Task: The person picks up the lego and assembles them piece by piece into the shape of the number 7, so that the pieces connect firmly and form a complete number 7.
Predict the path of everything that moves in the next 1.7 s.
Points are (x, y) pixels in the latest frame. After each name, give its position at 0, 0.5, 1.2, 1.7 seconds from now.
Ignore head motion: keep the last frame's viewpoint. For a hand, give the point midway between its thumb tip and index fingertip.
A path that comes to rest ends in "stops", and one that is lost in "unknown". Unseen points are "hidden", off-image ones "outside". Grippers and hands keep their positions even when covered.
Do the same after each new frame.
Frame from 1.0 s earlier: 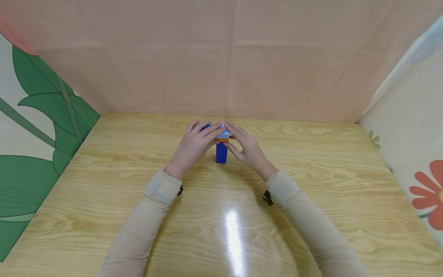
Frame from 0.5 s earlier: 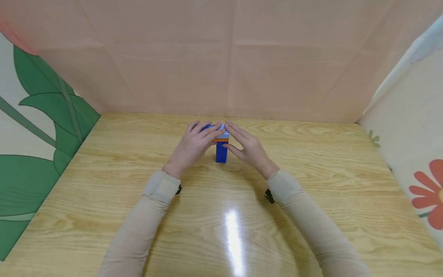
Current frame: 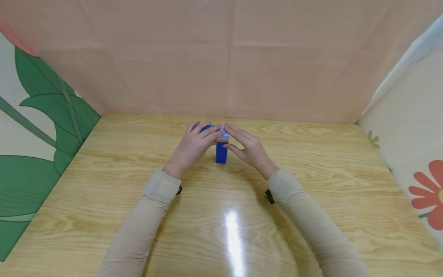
left hand: (228, 137) (228, 137) (215, 134) (207, 129)

